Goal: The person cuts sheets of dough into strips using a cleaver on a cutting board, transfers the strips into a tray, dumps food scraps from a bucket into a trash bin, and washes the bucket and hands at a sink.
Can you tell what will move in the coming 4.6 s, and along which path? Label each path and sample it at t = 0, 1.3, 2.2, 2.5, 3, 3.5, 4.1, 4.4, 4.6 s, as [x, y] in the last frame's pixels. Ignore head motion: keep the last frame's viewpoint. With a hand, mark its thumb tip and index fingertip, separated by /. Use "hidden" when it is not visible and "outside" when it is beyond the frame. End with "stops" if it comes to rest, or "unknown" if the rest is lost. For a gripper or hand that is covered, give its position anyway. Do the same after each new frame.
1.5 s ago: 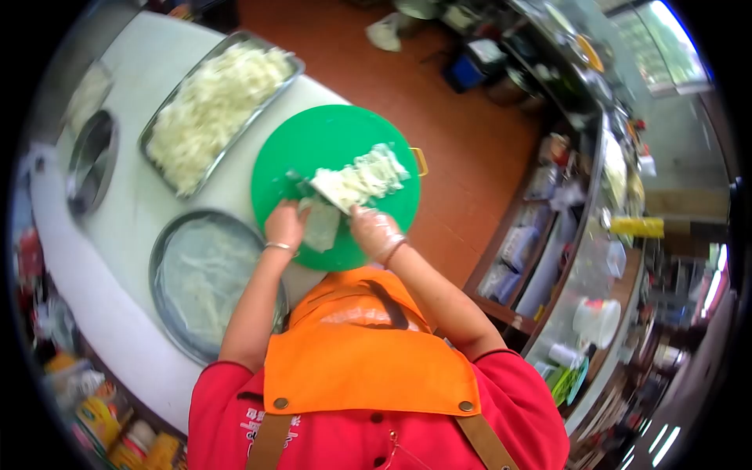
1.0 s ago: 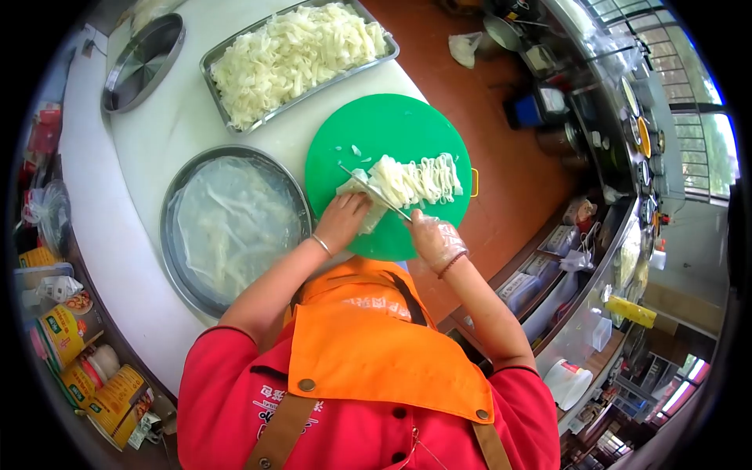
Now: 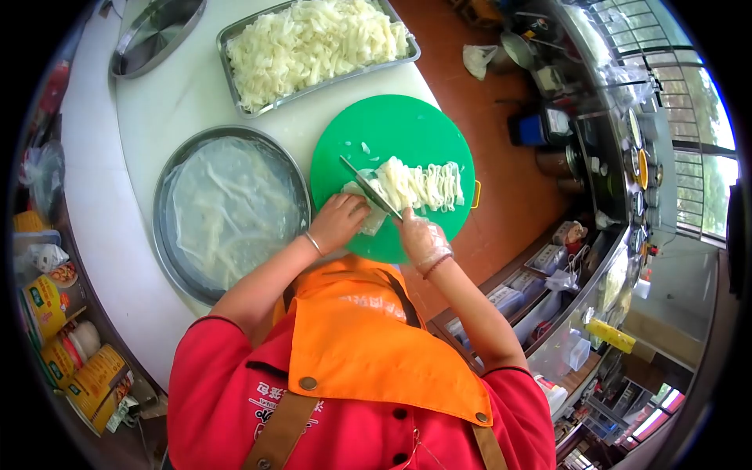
steel cleaver with dark handle: [369, 188] [355, 207] [472, 197] [431, 190] [392, 190] [339, 47] outside outside outside
short folded piece of dough sheet: [368, 209] [360, 223] hidden hidden hidden hidden hidden hidden hidden
bunch of cut dough strips: [419, 186] [419, 186] [419, 186] [420, 190] [396, 180] [339, 32] [333, 40] [363, 40] [363, 40]
left hand: [361, 222]/[365, 213] [348, 237]/[355, 229] [350, 203]/[333, 194] [394, 178]/[384, 173] [395, 179]/[375, 167] [317, 33]/[306, 37] [305, 47]/[306, 21] [307, 64]/[317, 45] [289, 48]/[297, 33]
right hand: [397, 222]/[408, 222] [383, 241]/[392, 239] [471, 224]/[473, 225] [436, 217]/[433, 220] [399, 220]/[404, 218] [355, 78]/[358, 70] [369, 7]/outside outside outside

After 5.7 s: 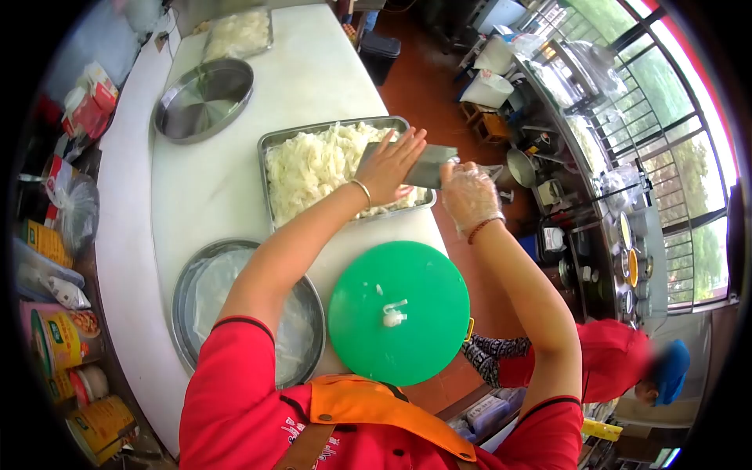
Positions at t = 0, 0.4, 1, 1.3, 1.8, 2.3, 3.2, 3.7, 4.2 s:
steel cleaver with dark handle: [418, 166] [430, 258] [408, 257] [405, 262] stops
translucent dough sheet: [270, 323] [270, 323] [252, 318] [253, 319] [255, 329] [252, 359] [259, 359] [257, 351] [264, 354]
left hand: [412, 188]/[424, 141] [244, 251]/[242, 241] [197, 291]/[194, 293] [199, 292]/[193, 292] [225, 319]/[218, 318] [229, 326]/[228, 322] [268, 373]/[265, 372] [259, 366]/[251, 366] [269, 362]/[263, 364]
right hand: [455, 179]/[457, 163] [460, 289]/[472, 268] [436, 283]/[435, 267] [427, 289]/[432, 277] [385, 321]/[385, 310] [341, 255]/[338, 238] [280, 290]/[285, 287] [253, 274]/[247, 269] [276, 280]/[274, 277]

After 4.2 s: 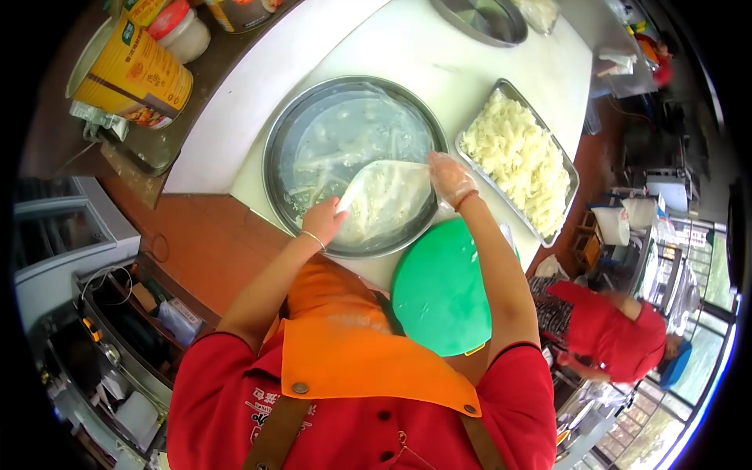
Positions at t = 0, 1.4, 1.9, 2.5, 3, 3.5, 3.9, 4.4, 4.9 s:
translucent dough sheet: [385, 202] [474, 317] [458, 278] stops
translucent dough sheet: [347, 139] [347, 139] [347, 139] [358, 165] [356, 164] [362, 164] [368, 162] [364, 164] [367, 170]
left hand: [344, 212]/[336, 208] [436, 252]/[439, 244] [336, 109]/[331, 104] [328, 113]/[322, 110] [326, 103]/[321, 96] [318, 104]/[311, 101] [340, 115]/[338, 114] [353, 115]/[356, 108] [395, 106]/[391, 102]
right hand: [434, 168]/[431, 163] [504, 318]/[504, 320] [490, 286]/[488, 288] [426, 211]/[424, 211] [408, 221]/[406, 220] [405, 236]/[405, 238] [401, 237]/[400, 238] stops

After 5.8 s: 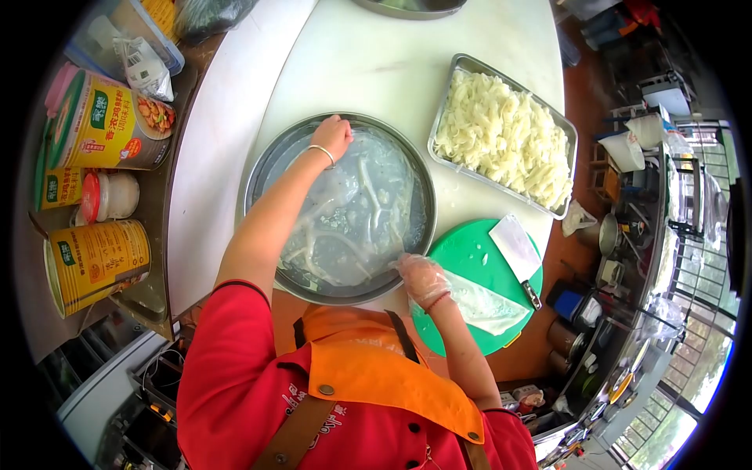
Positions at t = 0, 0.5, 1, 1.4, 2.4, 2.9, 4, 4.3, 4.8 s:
translucent dough sheet: [348, 209] [347, 209] [343, 220] [336, 221] [361, 245] [368, 254] [478, 321] [485, 307] [490, 307]
left hand: [350, 138]/[345, 136] [347, 145]/[344, 141] [359, 191]/[365, 181] [299, 172]/[302, 166] [315, 242]/[311, 230] [329, 265]/[320, 258] [440, 305]/[437, 298] [440, 277]/[435, 269] [455, 319]/[480, 306]
right hand: [396, 266]/[405, 267] [396, 261]/[401, 265] [367, 162]/[365, 171] [381, 171]/[382, 173] [402, 187]/[401, 182] [414, 218]/[414, 214] [520, 335]/[517, 337] [530, 314]/[531, 316] [538, 302]/[539, 299]

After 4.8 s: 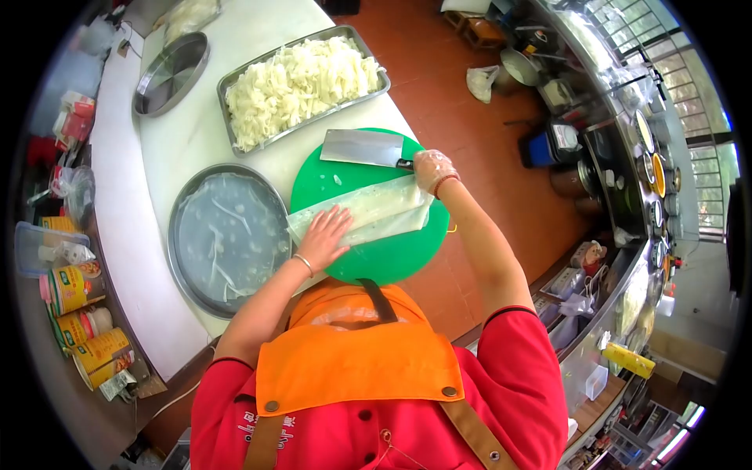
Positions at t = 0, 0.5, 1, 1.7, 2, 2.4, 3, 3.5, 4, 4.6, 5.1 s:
steel cleaver with dark handle: [367, 149] [443, 203] [442, 206] [430, 209] [422, 210] [415, 212] [407, 213] [393, 217] [386, 221] [375, 224] [365, 217]
translucent dough sheet: [364, 210] [332, 238] stops
left hand: [347, 245]/[352, 217] [412, 155]/[437, 146] [430, 166]/[429, 161] [418, 173]/[419, 166] [408, 180]/[409, 172] [400, 182]/[402, 174] [388, 190]/[387, 180] [376, 191]/[376, 180] [369, 194]/[366, 181] [352, 198]/[350, 187] [346, 192]/[342, 181]
right hand: [424, 165]/[425, 163] [444, 239]/[453, 237] [445, 244]/[453, 249] [441, 250]/[449, 256] [434, 253]/[442, 258] [423, 252]/[433, 259] [419, 254]/[432, 260] [402, 255]/[416, 260] [400, 259]/[415, 265] [388, 263]/[405, 268] [378, 251]/[394, 254]

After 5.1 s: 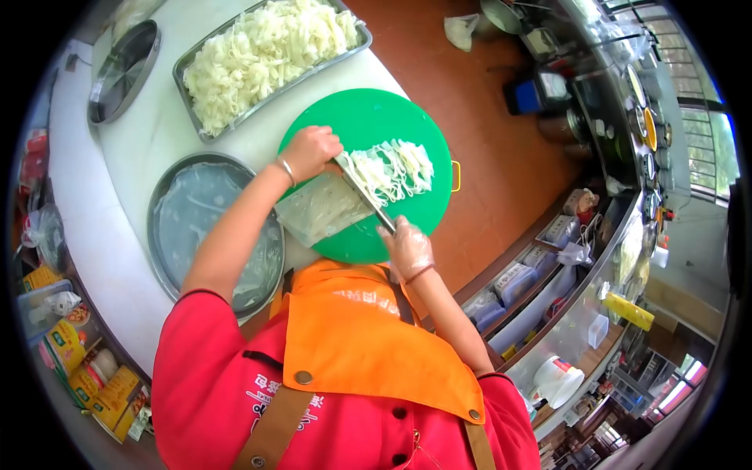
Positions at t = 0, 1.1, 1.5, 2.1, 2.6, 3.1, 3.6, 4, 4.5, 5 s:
steel cleaver with dark handle: [361, 190] [344, 197] [337, 195] [330, 214] [321, 207] [318, 213] [317, 219] [296, 205] [347, 176] [336, 173]
translucent dough sheet: [322, 209] [322, 209] [322, 209] [322, 209] [322, 209] [322, 209] [322, 209] [312, 216] [323, 220] [342, 203]
bunch of cut dough strips: [392, 170] [392, 170] [392, 170] [392, 170] [392, 170] [392, 170] [392, 170] [392, 170] [413, 156] [409, 157]
left hand: [338, 166]/[332, 154] [319, 179]/[311, 166] [312, 183]/[303, 173] [303, 201]/[293, 188] [298, 196]/[288, 182] [291, 200]/[282, 186] [289, 210]/[285, 193] [297, 223]/[282, 210] [305, 224]/[299, 218] [325, 204]/[319, 190]
right hand: [381, 228]/[399, 228] [366, 230]/[385, 228] [357, 235]/[377, 233] [355, 249]/[375, 249] [345, 245]/[363, 245] [343, 247]/[363, 245] [346, 253]/[364, 249] [328, 244]/[339, 236] [375, 222]/[388, 220] [356, 206]/[362, 197]

